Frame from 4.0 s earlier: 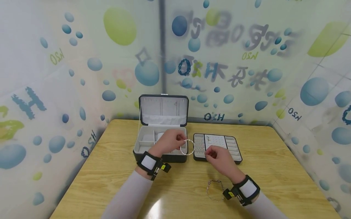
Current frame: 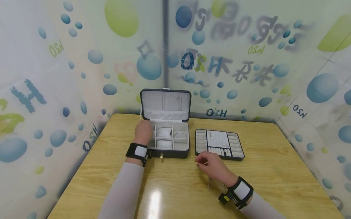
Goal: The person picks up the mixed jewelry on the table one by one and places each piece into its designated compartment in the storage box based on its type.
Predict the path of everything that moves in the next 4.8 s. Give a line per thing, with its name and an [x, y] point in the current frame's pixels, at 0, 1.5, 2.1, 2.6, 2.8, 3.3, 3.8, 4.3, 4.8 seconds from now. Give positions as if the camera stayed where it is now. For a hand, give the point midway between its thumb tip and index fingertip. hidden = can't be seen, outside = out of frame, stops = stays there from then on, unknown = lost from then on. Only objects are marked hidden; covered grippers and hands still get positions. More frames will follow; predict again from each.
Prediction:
left hand: [145, 130] [146, 131] [150, 133] [152, 133] [151, 134] [152, 133] [152, 134] [164, 130] [175, 140]
right hand: [193, 164] [193, 165] [193, 165] [193, 166] [192, 166] [192, 167] [193, 165] [204, 160] [210, 174]

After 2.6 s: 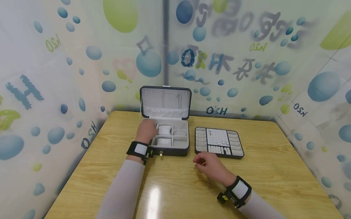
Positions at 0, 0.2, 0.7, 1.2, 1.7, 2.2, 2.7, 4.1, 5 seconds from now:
thin chain necklace: [210, 183] [210, 183] [210, 183] [210, 183] [210, 183] [210, 183] [217, 183] [217, 158] [222, 149]
left hand: [151, 131] [151, 132] [152, 131] [152, 131] [164, 128] [174, 138] [178, 151] [183, 148] [212, 155]
right hand: [192, 164] [192, 164] [191, 165] [193, 163] [203, 158] [210, 172] [214, 174] [216, 153] [220, 144]

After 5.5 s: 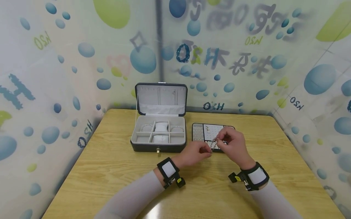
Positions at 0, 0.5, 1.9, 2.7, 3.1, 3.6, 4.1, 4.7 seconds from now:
thin chain necklace: [214, 144] [215, 144] [209, 134] [201, 140] [199, 143] [199, 143] [196, 142] [186, 139]
left hand: [208, 154] [206, 152] [190, 130] [188, 129] [186, 128] [187, 128] [187, 126] [181, 122]
right hand: [216, 140] [218, 138] [220, 136] [206, 143] [202, 146] [200, 147] [197, 148] [185, 148]

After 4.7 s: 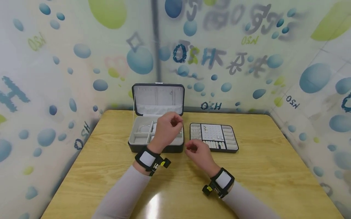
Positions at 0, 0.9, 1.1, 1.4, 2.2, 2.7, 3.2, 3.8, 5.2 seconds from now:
thin chain necklace: [184, 139] [172, 130] [168, 128] [166, 122] [161, 101] stops
left hand: [179, 122] [170, 115] [166, 111] [162, 104] [155, 89] [157, 87] [158, 87] [158, 92] [157, 112]
right hand: [183, 148] [177, 143] stops

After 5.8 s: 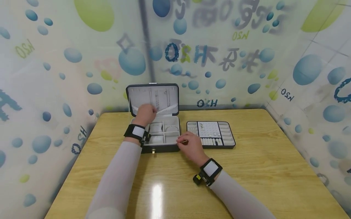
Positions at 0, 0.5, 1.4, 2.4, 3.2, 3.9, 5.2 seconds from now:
left hand: [152, 112] [152, 114] [152, 109] [153, 107] [150, 109] [156, 120] [168, 151]
right hand: [174, 143] [174, 142] [174, 142] [174, 143] [174, 143] [174, 142] [191, 148]

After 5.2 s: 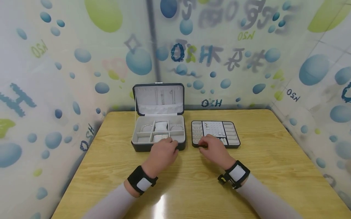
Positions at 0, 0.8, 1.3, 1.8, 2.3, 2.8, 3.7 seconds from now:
black jewelry tray with gray lining: [215, 134] [215, 134] [215, 134] [215, 134] [215, 134] [215, 134] [220, 128]
left hand: [173, 149] [206, 143] [204, 135] [201, 135] [201, 136] [202, 136] [199, 127]
right hand: [196, 147] [221, 131] [229, 129] [229, 131] [230, 134] [230, 134] [236, 127]

